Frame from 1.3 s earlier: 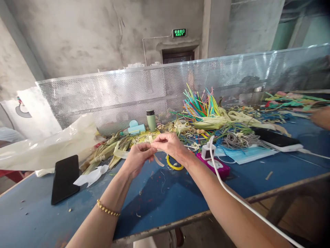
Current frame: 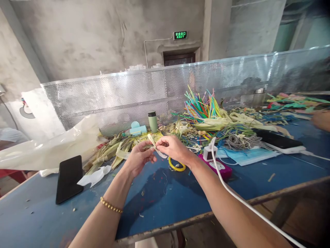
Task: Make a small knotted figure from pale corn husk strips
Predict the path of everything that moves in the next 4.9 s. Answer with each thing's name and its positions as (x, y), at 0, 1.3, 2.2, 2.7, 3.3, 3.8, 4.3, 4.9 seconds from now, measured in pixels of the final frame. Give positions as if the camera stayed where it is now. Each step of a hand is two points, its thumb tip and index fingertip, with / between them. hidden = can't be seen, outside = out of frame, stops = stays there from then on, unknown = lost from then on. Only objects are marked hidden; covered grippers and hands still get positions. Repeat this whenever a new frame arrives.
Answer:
pale corn husk knot: (155, 147) (151, 143) (155, 143) (155, 140) (154, 140) (150, 142) (149, 141) (148, 140)
left hand: (157, 149)/(155, 145) (155, 146)/(153, 147) (158, 146)/(157, 147) (156, 143)/(157, 150) (157, 145)/(158, 148) (153, 145)/(152, 149) (153, 143)/(154, 145) (152, 141)/(155, 144)
right hand: (158, 147)/(157, 149) (154, 146)/(153, 144) (153, 141)/(157, 144) (154, 139)/(158, 142) (156, 139)/(158, 142) (155, 145)/(152, 143) (153, 142)/(155, 147) (152, 144)/(154, 149)

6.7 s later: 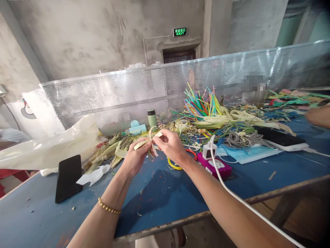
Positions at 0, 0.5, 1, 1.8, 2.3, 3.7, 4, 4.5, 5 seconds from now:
left hand: (153, 142)/(156, 145) (152, 143)/(156, 145) (151, 142)/(154, 144) (155, 147)/(160, 150) (154, 145)/(158, 149) (154, 142)/(152, 143) (152, 142)/(152, 147) (152, 141)/(153, 141) (153, 141)/(153, 146)
right hand: (154, 138)/(157, 142) (155, 138)/(157, 142) (155, 137)/(157, 143) (154, 138)/(157, 143) (156, 135)/(158, 141) (153, 144)/(154, 147) (153, 145)/(154, 149) (153, 138)/(157, 144) (156, 140)/(156, 142)

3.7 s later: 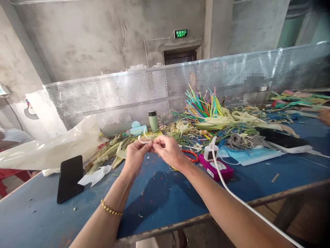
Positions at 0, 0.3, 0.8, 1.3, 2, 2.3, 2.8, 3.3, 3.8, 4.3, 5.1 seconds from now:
pale corn husk knot: (148, 141) (148, 141) (151, 141) (152, 142) (153, 142) (153, 143) (155, 144) stops
left hand: (155, 143)/(153, 144) (153, 143)/(153, 148) (153, 143)/(154, 142) (154, 142)/(155, 147) (154, 143)/(155, 145) (155, 143)/(154, 148) (156, 146)/(157, 150) (159, 147)/(159, 151) (159, 149)/(159, 153) (158, 149)/(157, 150) (156, 147)/(157, 149)

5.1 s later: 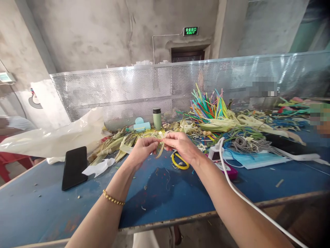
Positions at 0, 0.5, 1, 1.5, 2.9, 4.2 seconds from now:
pale corn husk knot: (160, 142) (161, 143) (160, 139) (155, 135) (162, 136) (155, 138)
left hand: (162, 143)/(163, 146) (164, 148)/(160, 151) (162, 144)/(158, 151) (153, 140)/(154, 142) (169, 138)/(165, 143) (156, 140)/(156, 143)
right hand: (162, 140)/(164, 144) (159, 142)/(164, 145) (162, 136)/(163, 142) (159, 141)/(157, 129) (164, 134)/(168, 139) (160, 135)/(158, 135)

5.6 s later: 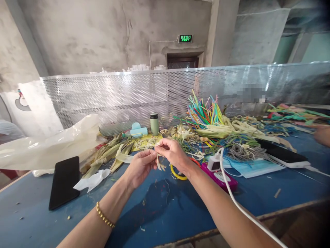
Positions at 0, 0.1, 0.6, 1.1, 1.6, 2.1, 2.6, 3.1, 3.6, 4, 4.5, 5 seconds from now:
pale corn husk knot: (157, 156) (156, 156) (157, 154) (158, 155) (154, 154) (152, 151) (151, 151) (151, 150) (151, 149) (153, 149) (154, 149) (147, 150)
left hand: (159, 153)/(158, 158) (159, 154)/(157, 159) (158, 154)/(159, 157) (159, 155)/(158, 158) (156, 153)/(155, 155) (154, 152)/(154, 156) (153, 150)/(153, 154) (154, 148)/(154, 152) (153, 149)/(152, 151) (156, 151)/(155, 152) (156, 150)/(155, 151) (151, 148)/(147, 149)
right hand: (155, 147)/(158, 150) (154, 148)/(158, 152) (157, 144)/(160, 148) (158, 145)/(158, 147) (158, 147)/(155, 151) (155, 150)/(152, 153) (155, 149)/(151, 149) (159, 147)/(150, 151) (159, 146)/(157, 149) (157, 151)/(159, 156) (158, 149)/(160, 156) (149, 156)/(148, 160)

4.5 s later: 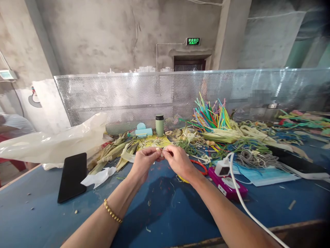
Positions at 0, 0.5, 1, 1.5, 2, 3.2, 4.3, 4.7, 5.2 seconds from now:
left hand: (163, 151)/(162, 152) (158, 149)/(154, 150) (159, 149)/(156, 150) (161, 149)/(158, 151) (158, 146)/(155, 148) (161, 151)/(158, 151) (164, 152)/(161, 151) (163, 151)/(161, 151) (157, 148)/(155, 148)
right hand: (165, 150)/(166, 157) (156, 157)/(154, 161) (160, 151)/(160, 155) (163, 146)/(165, 151) (161, 152)/(161, 154) (164, 151)/(164, 153) (165, 151)/(166, 153) (165, 146)/(164, 151) (160, 153)/(160, 151)

